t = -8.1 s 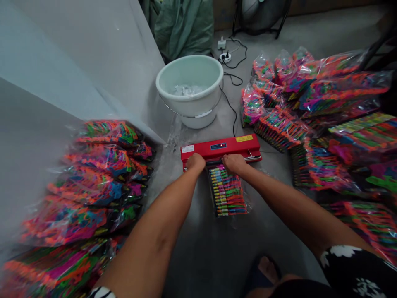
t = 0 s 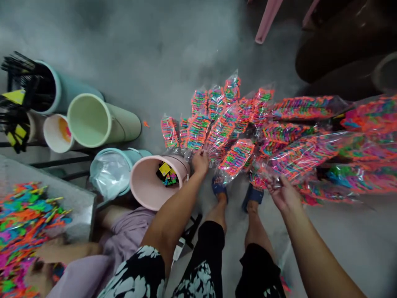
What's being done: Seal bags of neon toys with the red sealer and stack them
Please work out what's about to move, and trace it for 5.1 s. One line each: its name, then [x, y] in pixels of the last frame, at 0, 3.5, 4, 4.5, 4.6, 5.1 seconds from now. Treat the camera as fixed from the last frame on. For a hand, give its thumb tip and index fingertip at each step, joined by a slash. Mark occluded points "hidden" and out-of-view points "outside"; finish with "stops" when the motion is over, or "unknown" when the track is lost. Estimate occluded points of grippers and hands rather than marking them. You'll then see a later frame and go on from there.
bag of pink and blue neon toys: [265, 178] hidden hidden outside outside outside
bag of orange and pink neon toys: hidden hidden hidden outside outside [226, 286]
bag of green and orange neon toys: hidden hidden hidden outside outside [242, 284]
clear bag of neon toys: hidden hidden hidden outside [215, 296] [219, 263]

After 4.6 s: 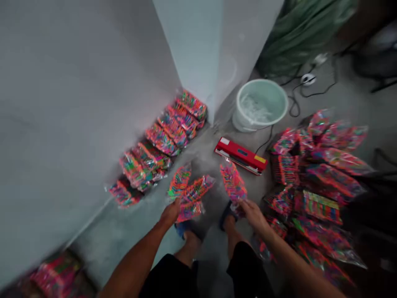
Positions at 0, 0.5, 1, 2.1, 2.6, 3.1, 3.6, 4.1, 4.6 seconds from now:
bag of pink and blue neon toys: [233, 180] [210, 192] [191, 187] [209, 179] [214, 176] [223, 179] [227, 177] stops
bag of orange and pink neon toys: [198, 189] [180, 205] [178, 198] stops
bag of green and orange neon toys: [180, 180] [167, 194] [158, 193] stops
clear bag of neon toys: [190, 211] [176, 227] [174, 228] [174, 228] [174, 228] hidden hidden hidden hidden
left hand: [178, 206]/[180, 205] [150, 226]/[153, 221] [171, 213]/[167, 199] [203, 173]/[205, 173] [205, 167]/[208, 168] [225, 157]/[225, 160] [226, 158]/[224, 159] [224, 156]/[224, 156] unknown
right hand: [239, 200]/[235, 208] [217, 196]/[221, 203] [202, 191]/[206, 196] [218, 177]/[219, 166] [226, 171]/[224, 174] [240, 167]/[239, 170] [245, 168]/[245, 169] stops

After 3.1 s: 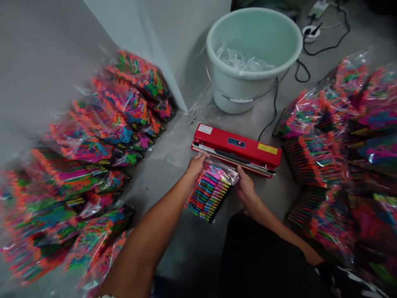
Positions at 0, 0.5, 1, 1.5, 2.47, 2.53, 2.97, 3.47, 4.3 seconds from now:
bag of pink and blue neon toys: [210, 192] [217, 187] [219, 185] [219, 186] [216, 186] stops
right hand: [237, 166]/[236, 171] [246, 165]/[247, 168] [249, 165]/[249, 167] [248, 165]/[247, 167] [230, 157]/[234, 161] stops

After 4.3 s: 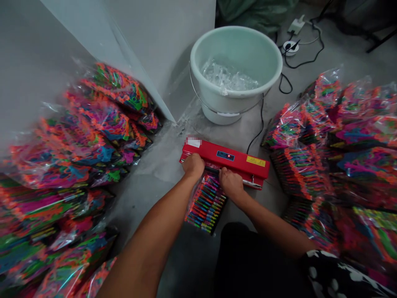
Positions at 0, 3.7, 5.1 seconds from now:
bag of orange and pink neon toys: [99, 280] [99, 280] [161, 217]
left hand: [199, 161]/[199, 161] outside [131, 239]/[135, 210]
right hand: [221, 171]/[224, 175] [160, 243]/[168, 233] unknown

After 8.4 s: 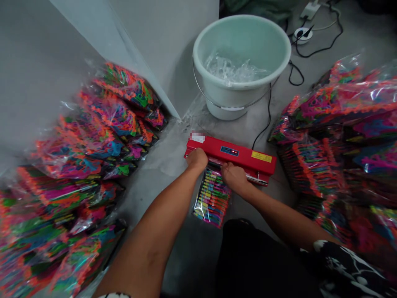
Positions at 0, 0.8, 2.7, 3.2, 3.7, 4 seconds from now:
bag of green and orange neon toys: [84, 260] [84, 260] hidden [97, 263] [85, 269] [87, 285]

